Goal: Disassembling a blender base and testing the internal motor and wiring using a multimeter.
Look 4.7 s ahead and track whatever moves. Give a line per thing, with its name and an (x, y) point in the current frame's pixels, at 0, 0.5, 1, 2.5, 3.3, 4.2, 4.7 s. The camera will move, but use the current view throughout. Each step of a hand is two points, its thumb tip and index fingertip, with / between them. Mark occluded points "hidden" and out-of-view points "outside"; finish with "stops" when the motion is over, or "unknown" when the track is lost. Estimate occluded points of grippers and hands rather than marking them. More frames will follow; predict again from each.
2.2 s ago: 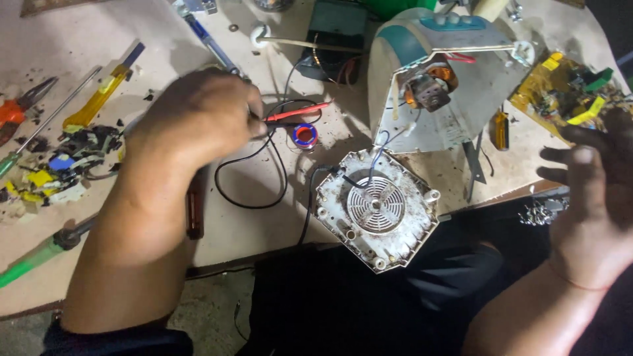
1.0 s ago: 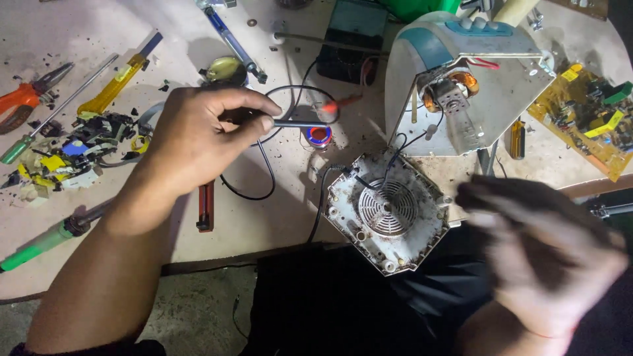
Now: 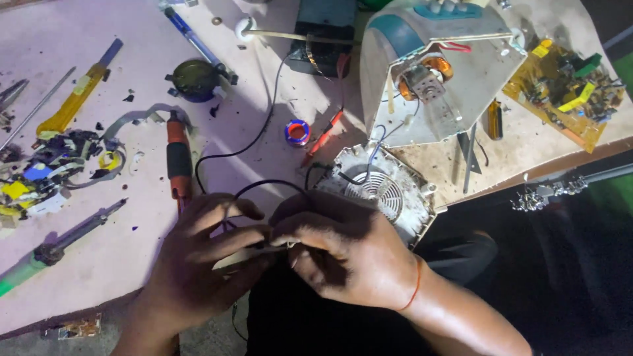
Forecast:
black multimeter probe: (259, 245) (152, 238) (163, 252) (184, 268) (374, 297) (466, 190) (401, 131)
red multimeter probe: (324, 135) (309, 156) hidden (356, 301) (486, 264) (506, 195) (458, 165)
white connector on blue and black wires: (408, 122) (408, 122) (408, 122) (408, 122) (408, 122) (401, 104) (364, 91)
left hand: (264, 249)/(271, 233) (156, 248)/(156, 229) (176, 258)/(167, 241) (175, 285)/(176, 264) (191, 339)/(219, 270) (397, 119)/(401, 99) (353, 100)/(362, 88)
right hand: (299, 247)/(272, 240) (343, 151)/(350, 166) (306, 141)/(307, 138) (296, 320)/(300, 251) (437, 276)/(431, 271) (470, 162)/(484, 153) (404, 148)/(413, 129)

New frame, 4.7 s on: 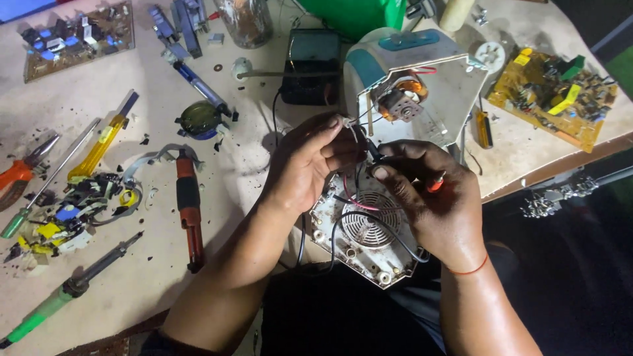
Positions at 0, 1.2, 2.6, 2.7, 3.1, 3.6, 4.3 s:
black multimeter probe: (376, 156) (368, 150) (365, 149) (367, 149) (357, 159) (358, 174) (352, 171)
red multimeter probe: (435, 184) (422, 174) (415, 171) (415, 171) (459, 149) (390, 145) (400, 146)
white connector on blue and black wires: (344, 121) (346, 120) (346, 116) (347, 116) (331, 110) (346, 132) (339, 129)
left hand: (334, 131)/(342, 119) (341, 126)/(342, 115) (346, 127)/(344, 104) (350, 130)/(342, 92) (342, 129)/(331, 85) (344, 130)/(356, 115) (336, 124)/(351, 108)
right hand: (380, 173)/(387, 154) (371, 164)/(375, 146) (369, 158)/(373, 143) (369, 158)/(377, 141) (416, 132)/(412, 126) (361, 147)/(365, 137) (357, 152)/(365, 146)

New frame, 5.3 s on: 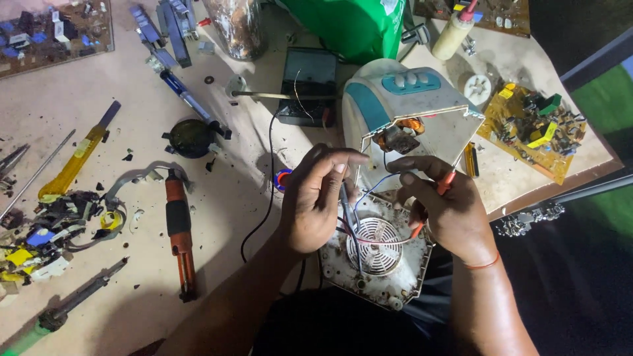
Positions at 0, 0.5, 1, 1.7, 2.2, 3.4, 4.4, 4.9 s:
black multimeter probe: (345, 206) hidden hidden (376, 225) (377, 232) (376, 234) (374, 244) (376, 243)
red multimeter probe: (438, 193) (446, 179) (444, 183) (397, 180) (405, 191) (587, 204) (400, 186) (407, 191)
white connector on blue and black wires: (386, 164) (406, 162) (398, 154) (384, 162) (377, 168) (368, 160) (372, 173) (373, 172)
left hand: (339, 162)/(367, 157) (400, 173)/(409, 147) (390, 178)/(390, 170) (380, 158)/(378, 161) (370, 164)/(375, 167) (365, 163)/(369, 162) stops
right hand: (405, 178)/(397, 167) (406, 174)/(414, 166) (412, 168)/(408, 159) (392, 188)/(389, 173) (393, 187)/(390, 174) (592, 190)/(582, 204) (389, 190)/(382, 168) (389, 188)/(380, 169)

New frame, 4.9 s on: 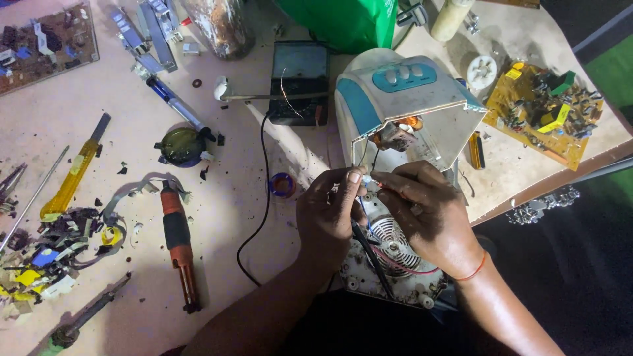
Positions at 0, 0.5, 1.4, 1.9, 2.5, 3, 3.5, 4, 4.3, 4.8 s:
black multimeter probe: (372, 255) (372, 257) (370, 251) (370, 257) (364, 233) (362, 231) (364, 234) (366, 238) (364, 240) (360, 231)
left hand: (354, 174)/(366, 172) (361, 179)/(369, 175) (360, 177)/(371, 174) (370, 181)/(374, 178) (366, 176)/(370, 178) (364, 175)/(372, 176) (367, 174)/(367, 173) (371, 173)/(372, 172) (371, 175)/(370, 171) (354, 182)/(366, 170)
right hand: (384, 194)/(374, 175) (386, 196)/(379, 176) (386, 193)/(382, 176) (388, 194)/(382, 176) (387, 194)/(381, 181) (386, 193)/(381, 179) (384, 189)/(389, 183) (376, 190)/(379, 173) (383, 193)/(392, 159) (382, 188)/(389, 181)

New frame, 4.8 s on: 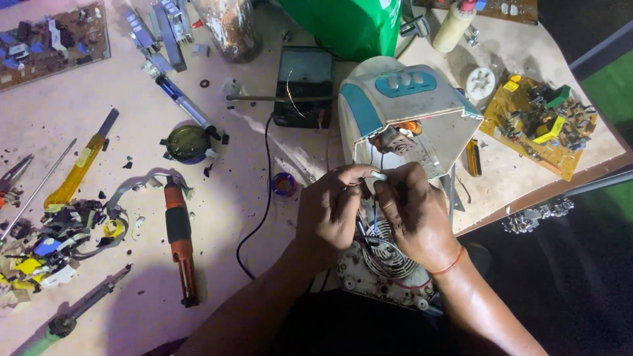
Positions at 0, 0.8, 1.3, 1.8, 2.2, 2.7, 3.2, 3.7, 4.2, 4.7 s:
white connector on red wire: hidden (349, 171) (345, 174) (351, 176) (353, 176) (354, 172) (359, 174) (354, 175) (367, 175) (368, 175)
left hand: (356, 181)/(368, 170) (354, 183)/(354, 154) (345, 185)/(351, 158) (340, 179)/(351, 166) (344, 174)/(356, 164) (347, 172)/(358, 170) (352, 176)/(361, 172) (355, 181)/(366, 159) (367, 182)/(378, 167) (365, 179)/(376, 171)

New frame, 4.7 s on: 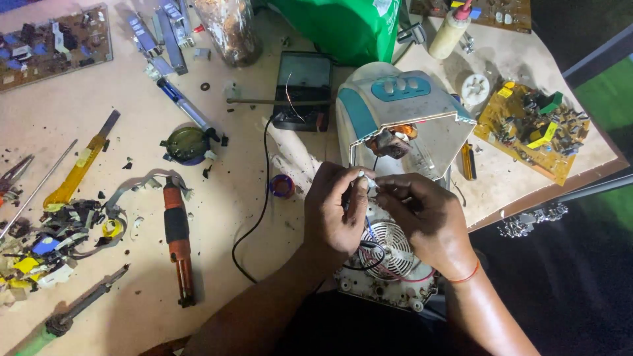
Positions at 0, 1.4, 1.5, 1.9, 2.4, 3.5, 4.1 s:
red multimeter probe: (398, 197) (395, 198) (395, 198) (397, 199) (396, 199) (386, 195) (383, 195)

